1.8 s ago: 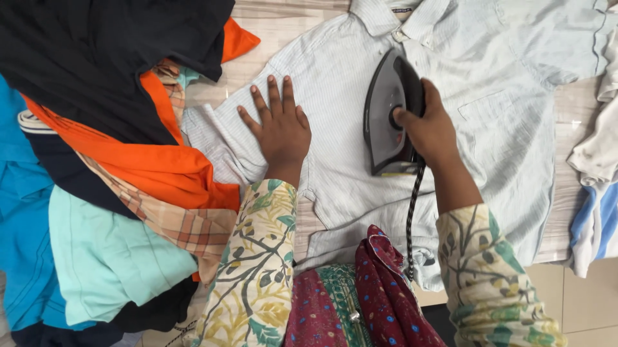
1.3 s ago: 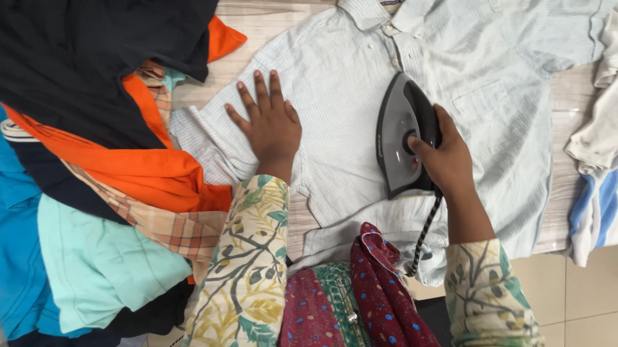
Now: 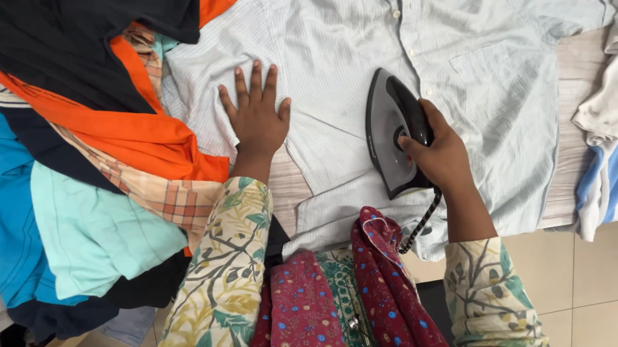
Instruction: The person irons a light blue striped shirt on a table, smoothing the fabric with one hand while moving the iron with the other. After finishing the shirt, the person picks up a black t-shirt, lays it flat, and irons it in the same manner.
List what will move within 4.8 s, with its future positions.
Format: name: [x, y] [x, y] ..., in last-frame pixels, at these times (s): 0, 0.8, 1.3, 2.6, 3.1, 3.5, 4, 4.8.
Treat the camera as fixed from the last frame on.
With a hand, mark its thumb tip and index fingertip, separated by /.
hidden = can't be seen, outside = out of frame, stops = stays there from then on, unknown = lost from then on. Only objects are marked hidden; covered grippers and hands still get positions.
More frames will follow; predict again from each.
black and grey iron: [400, 135] [574, 191] [575, 125] stops
light blue striped shirt: [410, 101] [405, 120] [405, 133] [370, 132] [377, 128] [380, 144] [433, 138] [551, 121]
left hand: [287, 98]/[271, 67] [345, 130]/[315, 97] [352, 177]/[337, 139] [331, 64]/[273, 47] [393, 32]/[328, 13] [384, 55]/[329, 40] [464, 73]/[444, 36] outside
right hand: [399, 145]/[420, 102] [570, 201]/[604, 168] [588, 133]/[608, 113] [430, 66]/[464, 39] [371, 64]/[375, 32] [362, 99]/[363, 59] [489, 100]/[465, 80] [445, 248]/[418, 230]

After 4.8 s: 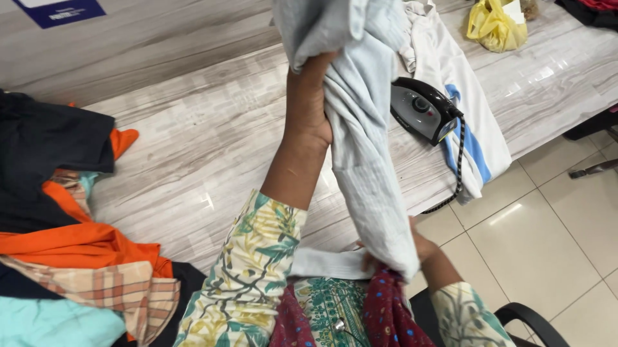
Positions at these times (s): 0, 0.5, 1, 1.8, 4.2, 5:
light blue striped shirt: [359, 130] [481, 121] [450, 75] [440, 70] stops
black t-shirt: [43, 149] [43, 149] [43, 149] [43, 149] [228, 142] [302, 104]
left hand: [334, 49]/[333, 27] [459, 23]/[431, 23] [401, 32]/[388, 44] [259, 189]/[244, 164] [280, 36]/[275, 7] [321, 187]/[312, 175]
right hand: [390, 254]/[368, 250] [601, 244]/[553, 221] [505, 153]/[514, 140] [268, 174]/[264, 144] [297, 237]/[275, 243] [328, 181]/[328, 181]

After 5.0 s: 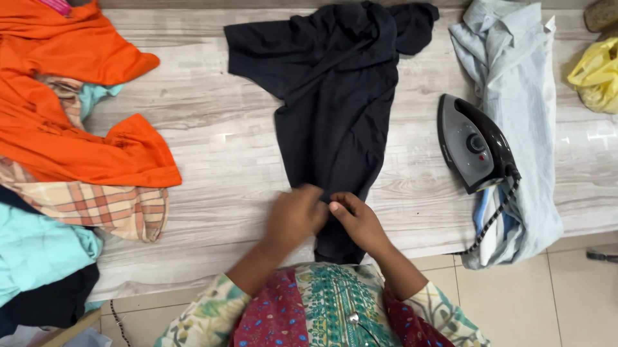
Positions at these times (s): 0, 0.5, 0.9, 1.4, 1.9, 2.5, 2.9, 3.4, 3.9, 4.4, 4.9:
black t-shirt: [338, 111] [373, 132] [394, 157] [375, 140] [301, 163] [285, 155] [286, 148] [275, 145] [286, 154] stops
left hand: [324, 209]/[319, 192] [359, 243]/[362, 220] [337, 257]/[343, 220] [322, 165]/[315, 158] [258, 259]/[258, 254] [202, 123]/[171, 101] [210, 102]/[176, 81] [198, 64]/[175, 45] [218, 96]/[191, 67] [235, 175]/[215, 150] [233, 193]/[214, 167]
right hand: [334, 204]/[336, 200] [508, 229]/[486, 227] [580, 254]/[560, 239] [528, 261]/[513, 239] [401, 231]/[413, 227] [419, 106]/[420, 108] [380, 132]/[391, 115] [333, 96]/[356, 67] [329, 103]/[351, 72] [339, 159]/[355, 133] [392, 183]/[407, 158]

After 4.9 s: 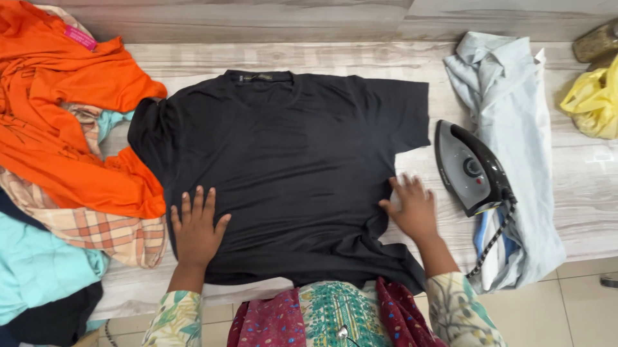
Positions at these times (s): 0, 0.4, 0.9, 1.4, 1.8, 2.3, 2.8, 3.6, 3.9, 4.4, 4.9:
black and grey iron: [470, 169] [477, 167] [463, 161] [392, 123] [395, 115] [388, 117] [389, 116] [387, 115] [384, 114] [385, 114] [397, 122]
left hand: [229, 214]/[211, 190] [346, 204]/[336, 172] [360, 214]/[353, 180] [314, 128]/[299, 100] [310, 126]/[294, 99] [309, 126]/[293, 100] [308, 127]/[292, 101] [332, 120]/[306, 94] [365, 133]/[348, 99] stops
right hand: [385, 200]/[398, 174] [480, 173]/[499, 148] [470, 175]/[478, 158] [403, 124]/[410, 110] [404, 116]/[412, 103] [401, 116]/[406, 100] [401, 115]/[406, 100] [400, 114]/[404, 99] [398, 113]/[403, 98] [398, 114]/[403, 100] [409, 123]/[418, 109]

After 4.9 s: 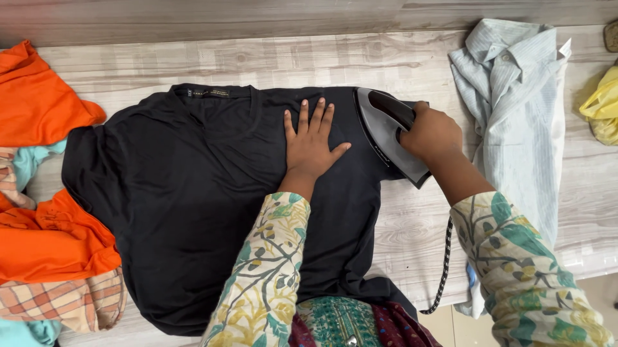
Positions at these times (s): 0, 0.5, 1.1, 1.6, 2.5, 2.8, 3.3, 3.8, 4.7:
black and grey iron: [390, 132] [409, 156] [426, 137] [431, 135] [434, 160] [434, 160] [437, 160] [438, 159] [443, 157]
left hand: [349, 146]/[330, 105] [348, 146]/[329, 107] [348, 146]/[328, 107] [347, 149]/[329, 109] [378, 190]/[384, 187] [372, 193]/[374, 196] [368, 203]/[372, 203] stops
right hand: [404, 136]/[416, 118] [420, 157]/[434, 144] [437, 136]/[449, 131] [442, 135]/[455, 127] [444, 162]/[460, 155] [446, 164]/[461, 152] stops

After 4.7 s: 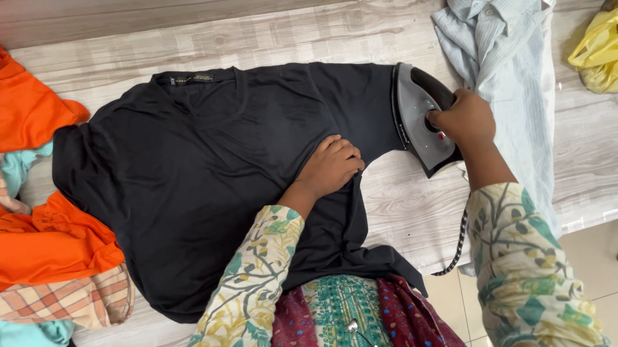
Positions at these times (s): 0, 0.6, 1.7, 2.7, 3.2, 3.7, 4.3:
black and grey iron: [426, 118] [365, 123] [407, 109] [329, 111] [319, 113] [327, 110] [327, 110]
black t-shirt: [237, 181] [237, 181] [237, 181] [232, 190] [222, 184] [207, 167] [215, 157]
left hand: [355, 170]/[360, 168] [345, 185]/[358, 177] [340, 203]/[327, 164] [324, 189]/[315, 183] [263, 96]/[251, 88] [256, 59]/[239, 29] [249, 59]/[247, 37]
right hand: [430, 119]/[448, 112] [377, 126]/[390, 107] [415, 112]/[429, 98] [343, 106]/[341, 92] [324, 117]/[331, 97] [313, 63]/[311, 43] [313, 37]/[318, 33]

